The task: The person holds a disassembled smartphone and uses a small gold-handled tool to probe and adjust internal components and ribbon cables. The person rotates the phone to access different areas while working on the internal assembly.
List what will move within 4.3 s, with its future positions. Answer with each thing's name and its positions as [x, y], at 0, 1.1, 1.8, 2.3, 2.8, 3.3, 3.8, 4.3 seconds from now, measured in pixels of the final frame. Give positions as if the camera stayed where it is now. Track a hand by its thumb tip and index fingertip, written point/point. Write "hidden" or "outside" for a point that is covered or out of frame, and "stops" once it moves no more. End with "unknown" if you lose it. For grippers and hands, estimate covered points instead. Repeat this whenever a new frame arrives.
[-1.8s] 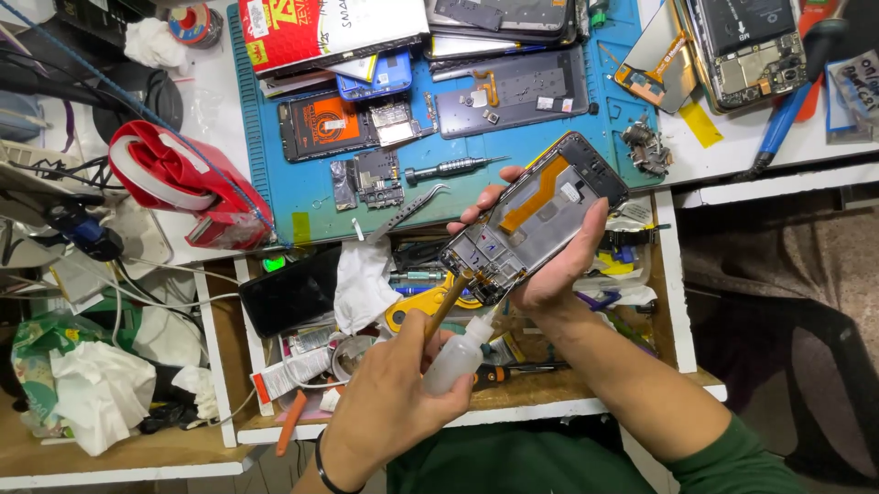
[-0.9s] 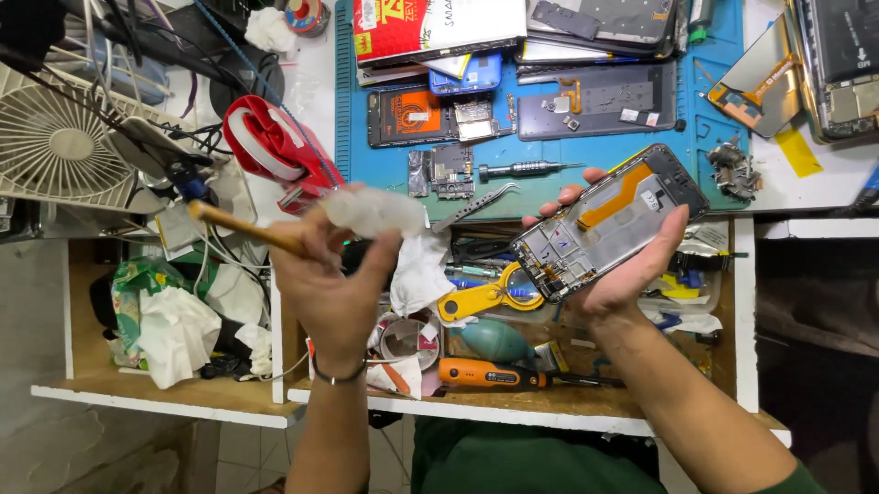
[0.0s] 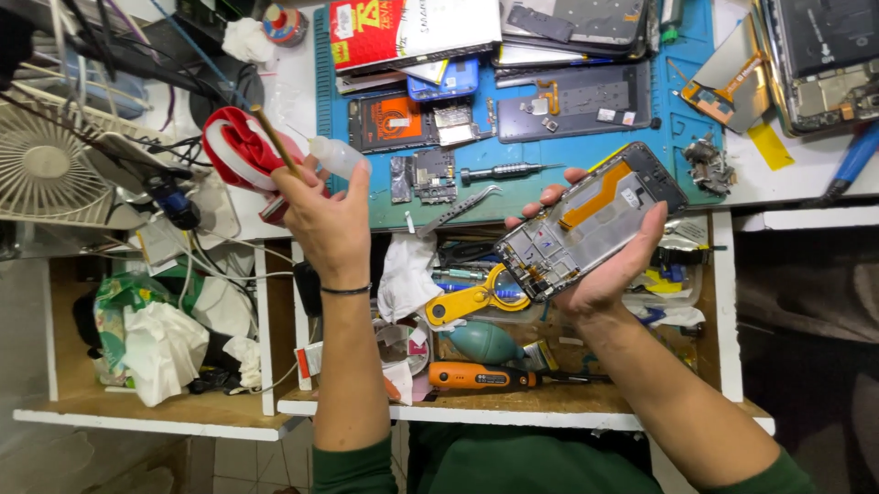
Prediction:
disassembled smartphone with orange ribbon cable: [591, 222] [587, 226] [587, 230] [586, 232] [590, 231] [598, 232] [610, 233] [603, 257]
gold-handled precision knife: [287, 161] [485, 365] [504, 364] [508, 370] [514, 373] [482, 390] [418, 312] [456, 297]
left hand: [362, 163]/[314, 186] [537, 333]/[535, 320] [538, 329]/[544, 321] [532, 328]/[547, 322] [536, 328]/[552, 324] [532, 355]/[526, 340] [428, 311]/[459, 321] [524, 316]/[479, 308]
right hand: [662, 206]/[572, 178] [659, 207]/[567, 181] [657, 210]/[568, 185] [656, 213]/[570, 189] [659, 212]/[574, 190] [673, 216]/[585, 188] [681, 228]/[605, 186] [626, 280]/[619, 208]

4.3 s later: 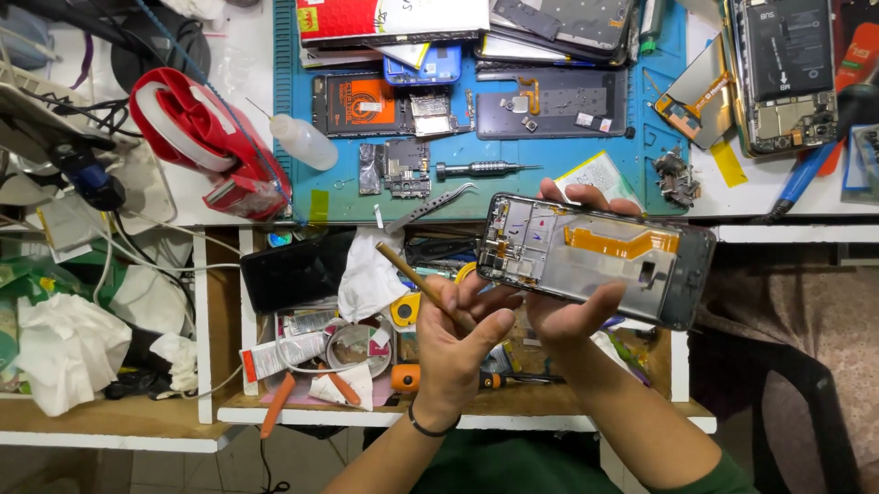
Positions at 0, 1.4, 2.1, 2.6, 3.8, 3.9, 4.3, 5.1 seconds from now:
disassembled smartphone with orange ribbon cable: [595, 259] [492, 290] [513, 264] [522, 270] [528, 275] [530, 274] [531, 273] [537, 275]
gold-handled precision knife: [433, 295] [394, 249] [277, 247] [340, 280] [342, 326] [350, 329] [326, 312] [328, 322]
left hand: [504, 316]/[456, 306] [453, 285]/[410, 267] [289, 252]/[335, 258] [335, 267]/[383, 268] [404, 296]/[383, 276] [411, 300]/[391, 279] [368, 291]/[372, 267] [387, 300]/[373, 278]
right hand: [621, 285]/[610, 210] [538, 213]/[414, 255] [562, 219]/[455, 202] [563, 246]/[469, 199] [591, 227]/[481, 215] [593, 222]/[481, 214] [592, 217]/[482, 215] [597, 214]/[487, 221]

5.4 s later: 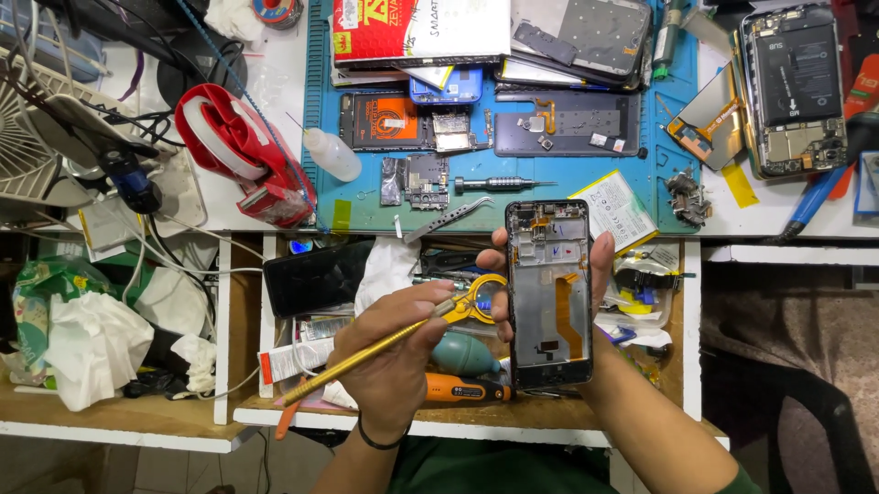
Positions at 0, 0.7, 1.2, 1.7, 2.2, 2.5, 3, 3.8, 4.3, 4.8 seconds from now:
disassembled smartphone with orange ribbon cable: [549, 294] [539, 301] [536, 303] [537, 304] [533, 303] [536, 297] [543, 299] [537, 302] stops
gold-handled precision knife: [365, 354] [461, 380] [465, 381] [467, 375] [440, 367] [378, 310] [399, 349] [446, 381] [454, 381] [461, 382]
left hand: [439, 325]/[428, 307] [506, 308]/[506, 314] [499, 309]/[501, 314] [498, 303]/[502, 313] [487, 312]/[488, 304] [428, 283]/[433, 273] [459, 315]/[457, 299] [483, 319]/[482, 311] [486, 319]/[490, 312] [485, 325]/[496, 314]
right hand: [610, 241]/[499, 239] [607, 268]/[484, 241] [600, 275]/[489, 248] [593, 277]/[490, 247] [592, 268]/[488, 243] [595, 251]/[491, 236] [600, 248]/[496, 244] [599, 274]/[493, 242] [595, 297]/[494, 240] [588, 310]/[492, 241]

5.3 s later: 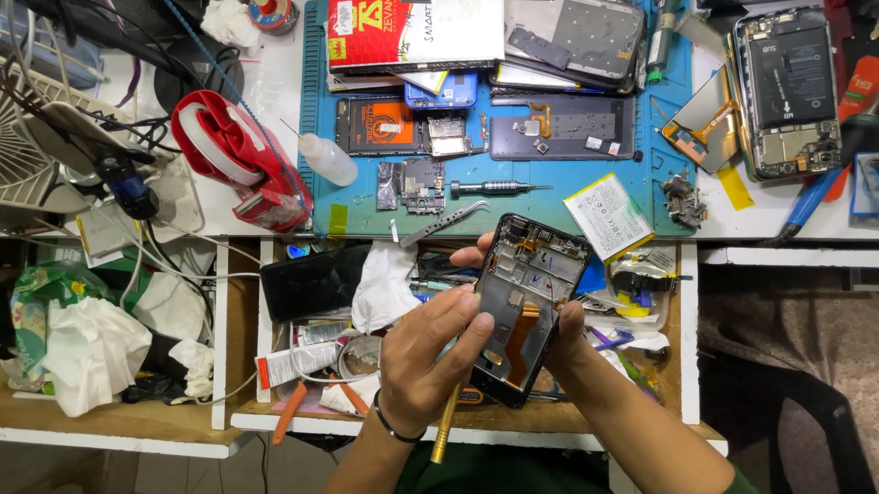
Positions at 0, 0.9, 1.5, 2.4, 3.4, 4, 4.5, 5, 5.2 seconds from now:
gold-handled precision knife: [455, 387] [427, 365] [428, 368] [416, 359] [412, 356] [414, 362] [404, 347] [406, 347] [412, 354]
left hand: [479, 330]/[490, 319] [464, 320]/[467, 314] [465, 318]/[471, 311] [459, 318]/[465, 308] [457, 317]/[464, 304] [460, 317]/[466, 306] [457, 313]/[457, 303] [456, 312]/[459, 307] [459, 317]/[461, 310]
right hand: [577, 314]/[484, 247] [581, 304]/[482, 246] [576, 307]/[481, 245] [562, 315]/[476, 248] [571, 300]/[475, 247] [571, 307]/[475, 247] [573, 296]/[474, 249] stops

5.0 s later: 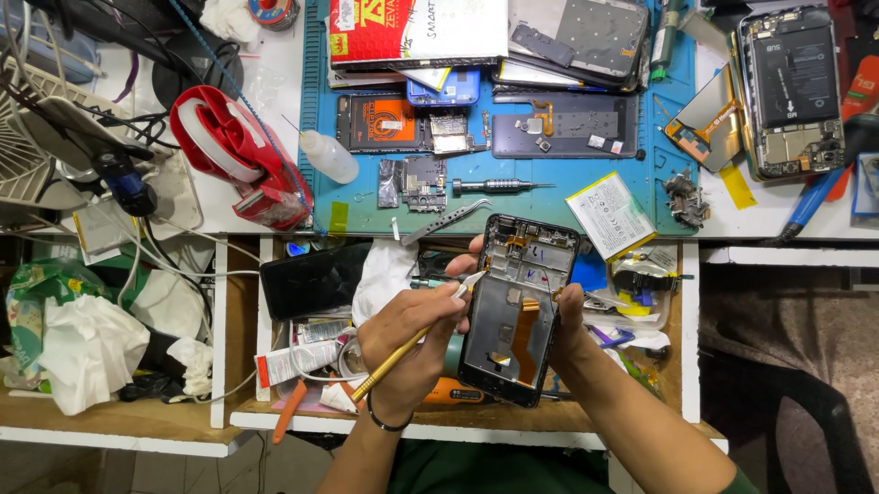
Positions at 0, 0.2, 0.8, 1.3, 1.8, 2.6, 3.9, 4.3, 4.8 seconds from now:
gold-handled precision knife: [407, 346] [413, 352] [440, 368] [449, 378] [455, 381] [454, 372] stops
left hand: [457, 310]/[460, 305] [460, 316]/[462, 308] [471, 316]/[470, 312] [470, 320]/[481, 317] stops

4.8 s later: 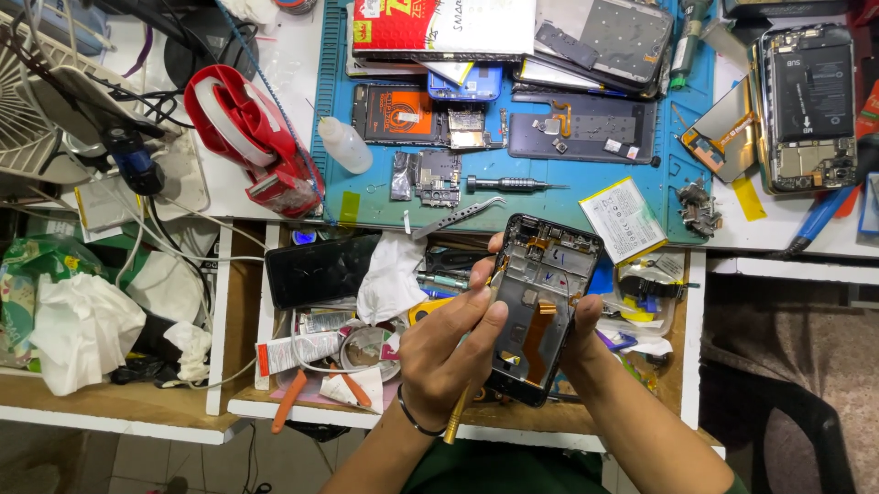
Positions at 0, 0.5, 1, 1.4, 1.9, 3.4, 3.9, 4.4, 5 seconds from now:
right hand: [602, 307]/[495, 246] [594, 307]/[491, 248] [605, 302]/[494, 249] [596, 309]/[492, 250] [581, 306]/[488, 249] [606, 313]/[495, 252] [587, 318]/[493, 251] [577, 318]/[493, 248] [593, 313]/[495, 247]

